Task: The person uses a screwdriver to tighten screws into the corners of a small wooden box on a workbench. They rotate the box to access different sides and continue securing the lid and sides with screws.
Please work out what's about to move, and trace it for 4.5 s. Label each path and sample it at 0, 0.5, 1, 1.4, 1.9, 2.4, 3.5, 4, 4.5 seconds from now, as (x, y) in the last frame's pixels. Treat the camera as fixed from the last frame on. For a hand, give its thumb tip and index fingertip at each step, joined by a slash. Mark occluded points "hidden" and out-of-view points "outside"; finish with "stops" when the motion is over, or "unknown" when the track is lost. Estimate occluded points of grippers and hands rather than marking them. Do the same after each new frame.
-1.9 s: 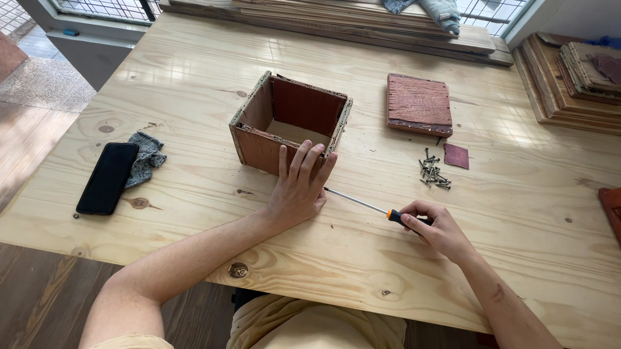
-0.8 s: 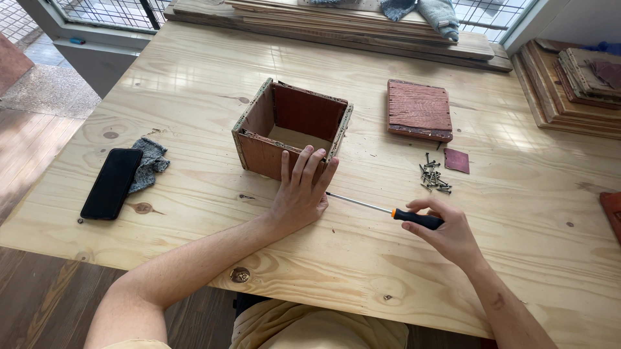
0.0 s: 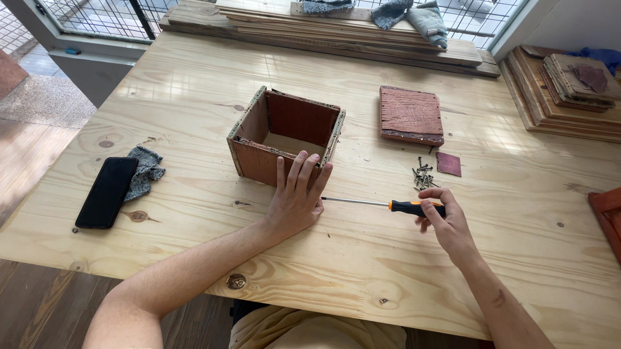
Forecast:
black and orange screwdriver: (393, 206) (393, 203) (393, 203) (394, 205) (395, 204) (395, 204) (392, 209) (383, 231) (382, 231)
left hand: (314, 198)/(333, 164) (314, 200)/(332, 164) (314, 198)/(333, 164) (314, 199)/(333, 163) (315, 198)/(333, 163) (315, 197)/(334, 162) (317, 197)/(342, 169) (318, 197)/(320, 192) (335, 201)/(337, 197)
right hand: (426, 200)/(422, 194) (420, 211)/(426, 199) (426, 206)/(426, 196) (423, 210)/(426, 197) (424, 206)/(427, 196) (432, 201)/(428, 193) (422, 207)/(430, 191) (387, 247)/(386, 227) (384, 248)/(384, 229)

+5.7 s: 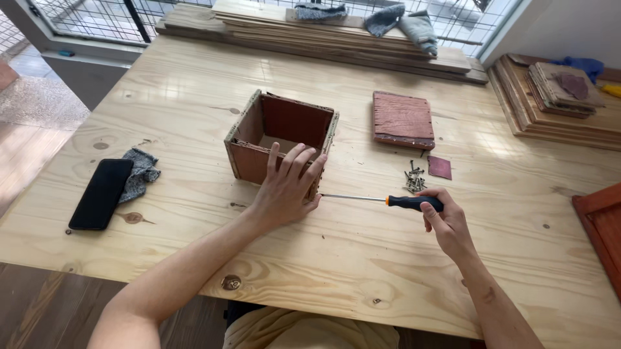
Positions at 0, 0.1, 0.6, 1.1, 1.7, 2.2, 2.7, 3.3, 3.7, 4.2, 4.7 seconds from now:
right hand: (426, 202)/(419, 194) (425, 202)/(419, 194) (427, 201)/(420, 194) (426, 200)/(418, 196) (411, 210)/(409, 204) (422, 203)/(417, 201) (421, 200)/(414, 200) (414, 209)/(424, 195) (424, 200)/(424, 194) (422, 204)/(426, 194) (422, 208)/(426, 192)

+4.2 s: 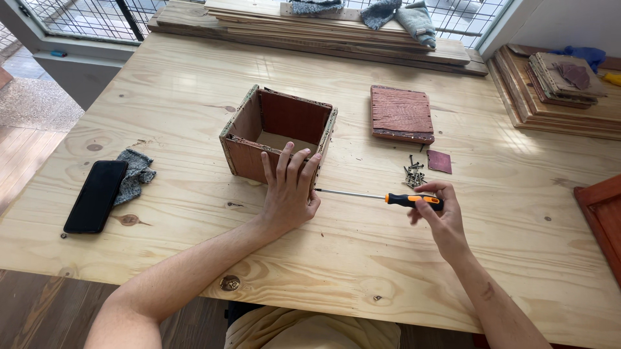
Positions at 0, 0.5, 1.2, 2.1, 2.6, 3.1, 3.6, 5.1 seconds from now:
left hand: (309, 193)/(319, 154) (309, 193)/(319, 153) (309, 193)/(318, 154) (309, 192)/(317, 153) (309, 192)/(318, 153) (308, 192)/(324, 156) (313, 191)/(315, 191) (308, 191)/(313, 151)
right hand: (421, 200)/(425, 189) (421, 204)/(425, 187) (428, 195)/(426, 185) (429, 197)/(428, 184) (429, 193)/(423, 184) (419, 203)/(427, 188) (411, 211)/(415, 197) (414, 209)/(412, 196)

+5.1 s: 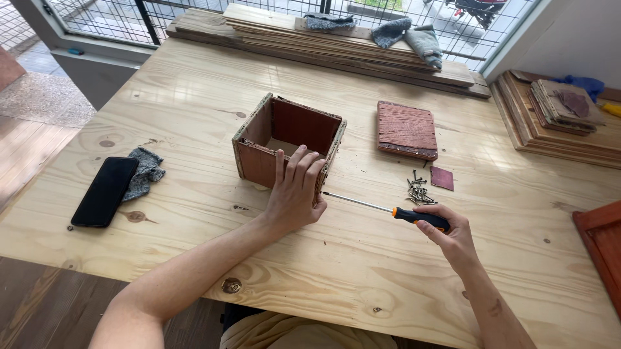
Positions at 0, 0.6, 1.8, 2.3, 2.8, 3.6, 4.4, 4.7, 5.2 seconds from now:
right hand: (418, 221)/(416, 208) (416, 223)/(414, 209) (421, 219)/(430, 201) (427, 215)/(432, 202) (428, 212)/(427, 201) (426, 212)/(428, 203) (428, 210)/(429, 202) (428, 210)/(430, 202) (421, 215)/(432, 201)

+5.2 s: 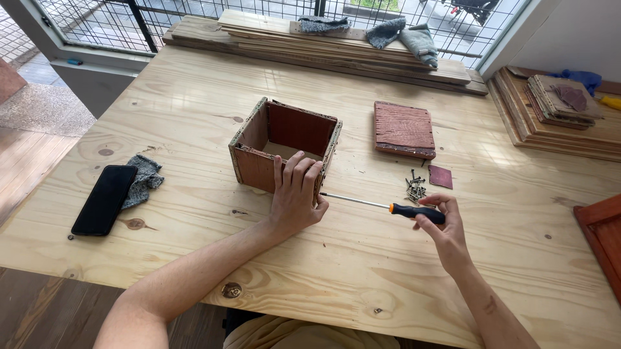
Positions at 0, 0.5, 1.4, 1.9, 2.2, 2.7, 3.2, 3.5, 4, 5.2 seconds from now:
black and orange screwdriver: (393, 208) (394, 210) (395, 209) (395, 208) (396, 208) (397, 208) (396, 208) (397, 209) (395, 208) (418, 217)
small dark screw: hidden hidden (325, 195) (325, 195) (325, 195) (325, 195) (325, 195) (325, 195) (324, 195) (343, 219)
left hand: (315, 198)/(320, 160) (315, 199)/(321, 161) (315, 199)/(320, 161) (315, 199)/(321, 162) (315, 198)/(320, 161) (316, 198)/(320, 161) (315, 198)/(319, 161) (315, 198)/(319, 161) (314, 197)/(320, 160) (340, 219)/(343, 218)
right hand: (419, 215)/(431, 200) (425, 214)/(435, 200) (430, 210)/(432, 199) (430, 212)/(434, 197) (433, 208)/(432, 198) (426, 216)/(434, 199) (432, 209)/(433, 199) (429, 212)/(433, 202) (427, 208)/(427, 201) (448, 217)/(459, 210)

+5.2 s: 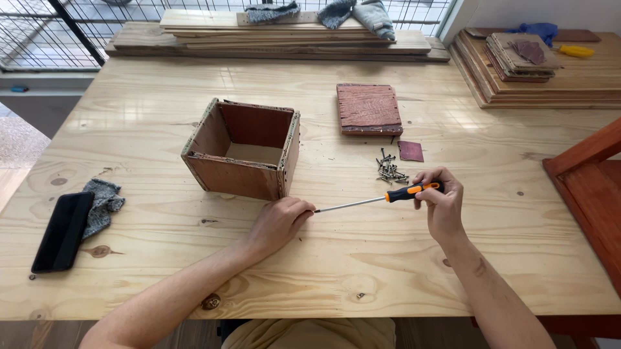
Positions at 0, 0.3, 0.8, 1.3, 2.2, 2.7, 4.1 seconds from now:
black and orange screwdriver: (388, 197) (375, 228) (409, 192) (379, 185) (376, 195) (374, 193) (371, 194)
open reddish wooden box: (243, 150) (243, 150) (243, 150) (246, 151) (249, 165) (250, 165) (243, 164)
left hand: (312, 212)/(315, 210) (364, 197)/(365, 193) (336, 203)/(343, 199) (285, 189)/(275, 176) (290, 204)/(282, 192) (291, 205)/(283, 189) (286, 202)/(278, 184)
right hand: (417, 193)/(427, 184) (401, 215)/(410, 203) (440, 187)/(447, 178) (408, 188)/(417, 183) (405, 194)/(412, 187) (410, 184)/(411, 177) (404, 185)/(403, 181)

